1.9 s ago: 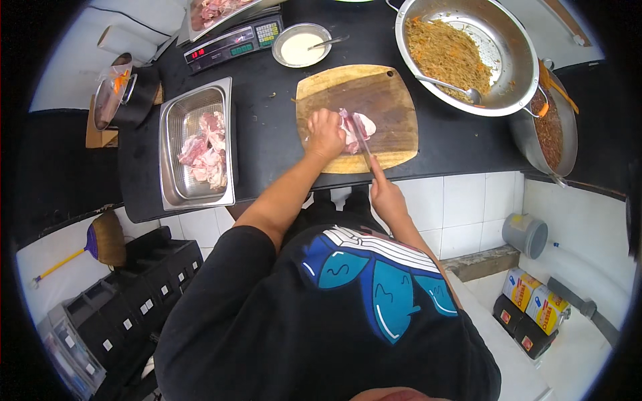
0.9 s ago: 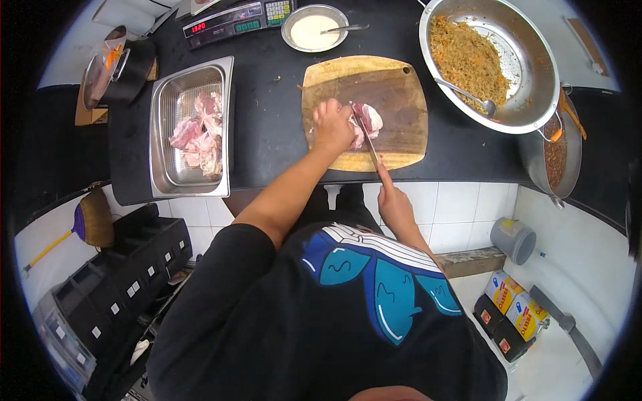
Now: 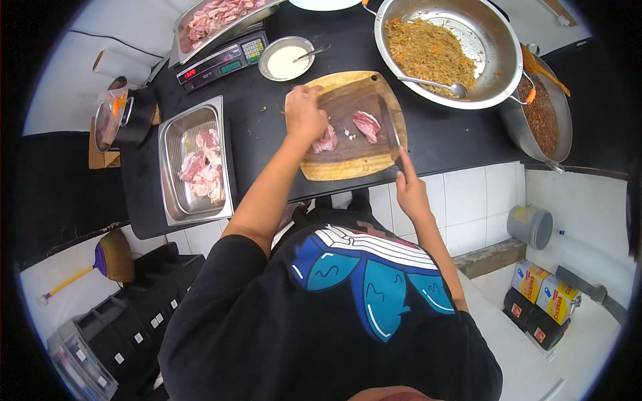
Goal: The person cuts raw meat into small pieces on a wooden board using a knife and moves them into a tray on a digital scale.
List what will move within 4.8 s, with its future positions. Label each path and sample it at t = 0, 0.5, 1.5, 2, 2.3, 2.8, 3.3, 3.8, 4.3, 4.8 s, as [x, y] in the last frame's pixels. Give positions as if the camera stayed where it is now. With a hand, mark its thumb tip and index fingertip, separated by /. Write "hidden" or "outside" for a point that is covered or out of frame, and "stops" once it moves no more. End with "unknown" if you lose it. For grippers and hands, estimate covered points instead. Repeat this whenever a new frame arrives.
kitchen knife: [394, 137] [407, 157] [384, 157] [379, 158] [376, 146] [379, 150] [378, 150] [378, 143] [379, 136] [375, 157]
large fatty piece of raw meat: [324, 138] [314, 125] stops
red and white raw meat chunks: [366, 125] [373, 118] [374, 128] [374, 131] [373, 132] stops
left hand: [318, 113]/[320, 93] [363, 125]/[368, 108] [370, 134]/[367, 124] [365, 134]/[365, 127] [364, 134]/[365, 128] [365, 130]/[367, 123] [365, 132]/[367, 126] [366, 128]/[367, 122] [357, 132]/[359, 125] [358, 140]/[360, 134]
right hand: [399, 175]/[402, 148] [408, 194]/[418, 169] [389, 193]/[393, 168] [385, 199]/[388, 173] [381, 182]/[383, 156] [385, 186]/[387, 161] [386, 190]/[386, 163] [386, 181]/[386, 155] [387, 175]/[390, 148] [386, 198]/[386, 169]

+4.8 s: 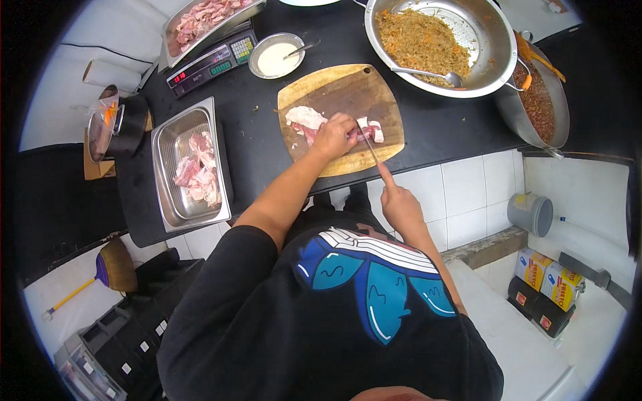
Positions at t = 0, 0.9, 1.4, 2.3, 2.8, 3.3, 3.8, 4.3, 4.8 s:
kitchen knife: [371, 150] [361, 122] [367, 137] [380, 124] [404, 136] [406, 137] [390, 146] [383, 144] [393, 145]
large fatty piece of raw meat: [305, 121] [305, 121] [305, 121] [305, 121] [305, 121] [305, 121] [305, 121] [323, 126] [341, 130]
red and white raw meat chunks: [367, 130] [366, 127] [369, 130] [363, 121] [372, 123] outside hidden hidden hidden
left hand: [353, 135]/[355, 128] [358, 134]/[357, 124] [357, 129]/[356, 125] [351, 115]/[351, 100] [369, 124]/[369, 122] outside [259, 66]/[262, 57] [321, 131]/[325, 121] [324, 144]/[316, 133]
right hand: [385, 192]/[383, 163] [372, 157]/[371, 132] [375, 175]/[376, 147] [388, 159]/[392, 131] [410, 177]/[415, 149] [412, 178]/[418, 150] [400, 188]/[403, 160] [394, 187]/[397, 158] [401, 186]/[406, 158]

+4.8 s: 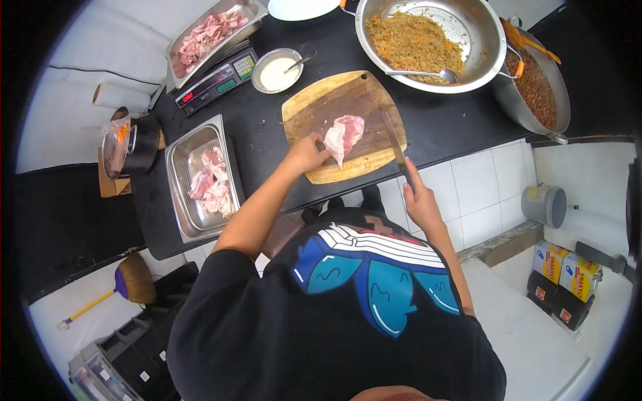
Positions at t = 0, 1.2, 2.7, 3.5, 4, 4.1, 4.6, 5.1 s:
kitchen knife: [395, 146] [371, 146] [322, 132] [332, 143] [391, 132] [390, 139] [397, 148] [371, 160]
large fatty piece of raw meat: [343, 136] [350, 132] [335, 157] [306, 159] [316, 146] [324, 143] [316, 123] [316, 123]
small pink raw meat pieces: hidden hidden [332, 139] [332, 139] [332, 139] [332, 139] [370, 131] [359, 141]
left hand: [329, 151]/[322, 141] [349, 138]/[347, 130] [331, 151]/[329, 153] [294, 140]/[295, 142] [323, 114]/[325, 113] [327, 112]/[329, 108] [365, 136]/[361, 134] [349, 147]/[346, 142]
right hand: [406, 186]/[408, 158] [392, 178]/[384, 154] [350, 158]/[336, 139] [360, 171]/[346, 153] [407, 167]/[403, 142] [406, 173]/[403, 148] [409, 184]/[410, 157] [393, 194]/[387, 169]

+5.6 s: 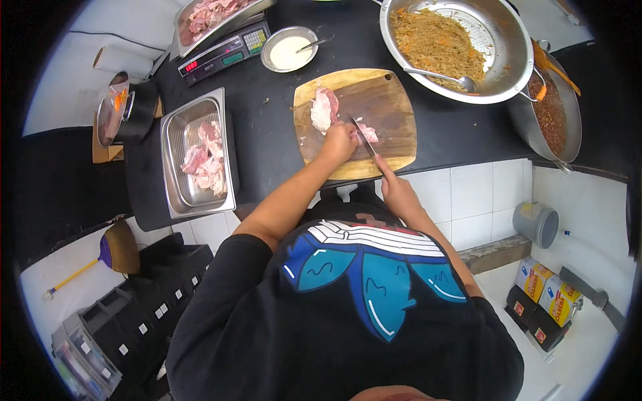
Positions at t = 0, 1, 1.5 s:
kitchen knife: [368, 145] [410, 150] [415, 144]
small pink raw meat pieces: [365, 133] [369, 136] outside
left hand: [355, 136]/[353, 133] [372, 142]/[366, 137] outside
right hand: [384, 181]/[379, 155] [419, 186]/[422, 161] [422, 185]/[427, 157]

